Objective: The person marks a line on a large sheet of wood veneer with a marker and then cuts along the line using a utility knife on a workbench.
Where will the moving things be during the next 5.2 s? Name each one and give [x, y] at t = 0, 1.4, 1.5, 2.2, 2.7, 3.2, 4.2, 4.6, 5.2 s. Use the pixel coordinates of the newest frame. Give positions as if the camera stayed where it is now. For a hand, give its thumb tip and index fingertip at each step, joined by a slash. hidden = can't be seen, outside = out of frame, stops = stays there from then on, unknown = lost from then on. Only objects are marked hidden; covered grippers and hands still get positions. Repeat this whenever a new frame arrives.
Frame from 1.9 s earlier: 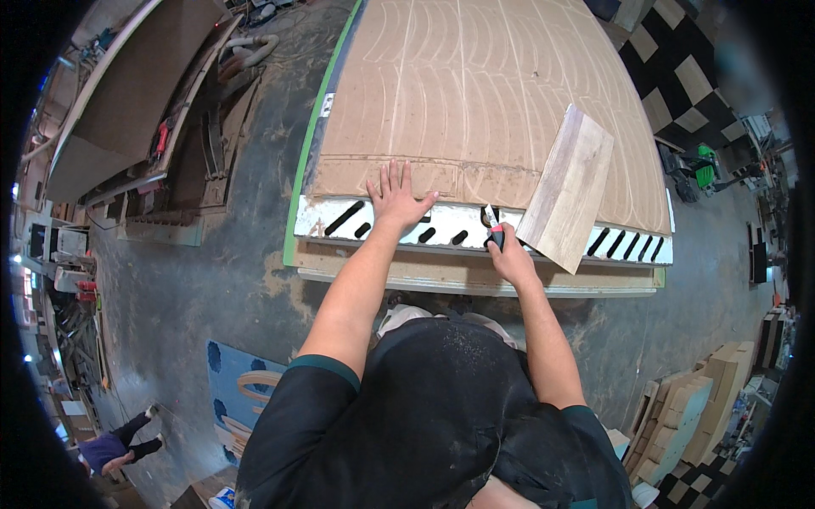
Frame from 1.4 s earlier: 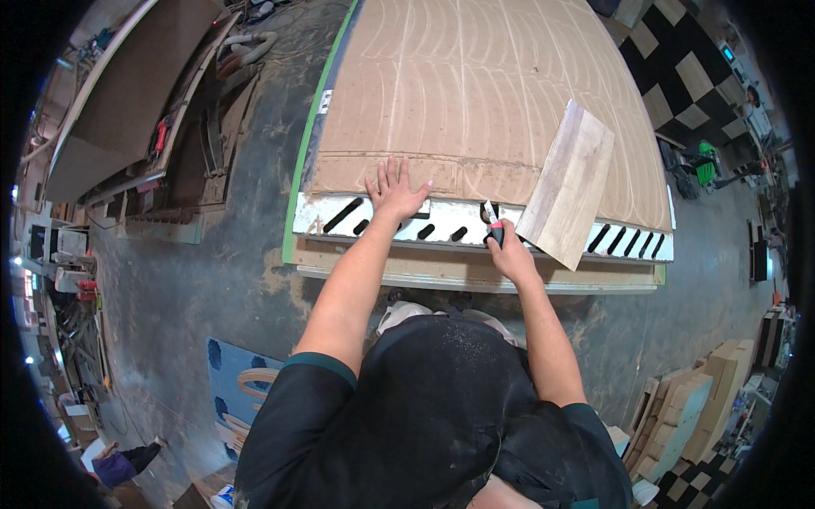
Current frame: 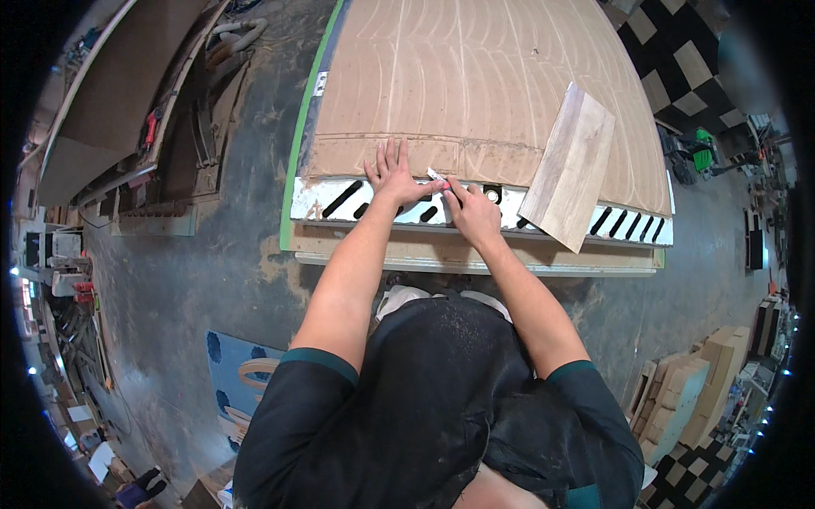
utility knife with red and black handle: [446, 186] [446, 186] [449, 178] [459, 167] [458, 136] [455, 186] [446, 185] stops
left hand: [444, 192]/[399, 139] [443, 181]/[382, 146] [443, 179]/[382, 145] [444, 194]/[387, 144] [442, 197]/[390, 144] [442, 186]/[386, 144] [439, 182]/[386, 143] [440, 175]/[385, 138] [441, 182]/[386, 141]
right hand: [447, 194]/[452, 178] [449, 185]/[454, 175] [452, 179]/[457, 170] [452, 177]/[460, 163] [450, 149]/[459, 154] [453, 199]/[461, 177] [443, 191]/[455, 191] stops

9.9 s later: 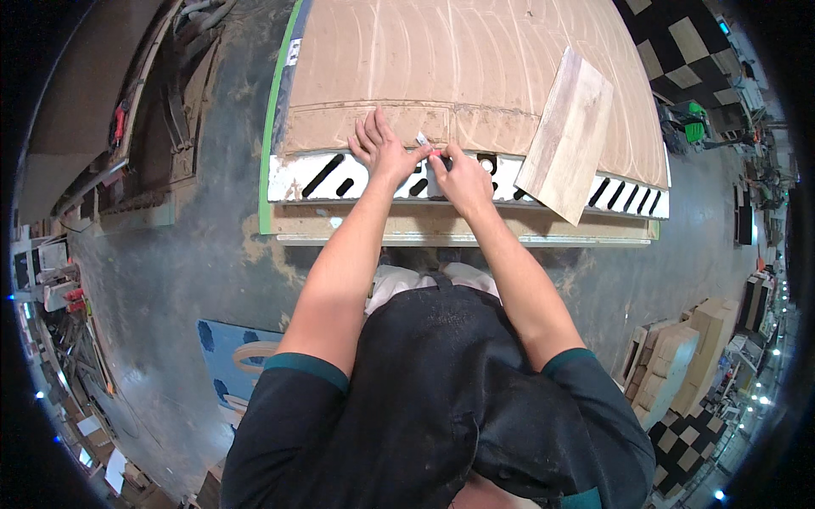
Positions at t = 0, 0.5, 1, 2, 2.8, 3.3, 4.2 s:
utility knife with red and black handle: [436, 153] [477, 160] [471, 157] stops
left hand: [430, 149]/[372, 110] [417, 140]/[378, 109] [435, 141]/[428, 134] [447, 173]/[431, 143] [439, 153]/[433, 129] [436, 166]/[426, 134] [435, 173]/[428, 136]
right hand: [432, 156]/[444, 155] [469, 169]/[482, 161] [465, 171]/[477, 160] [460, 170]/[474, 160] [466, 160]/[473, 158] stops

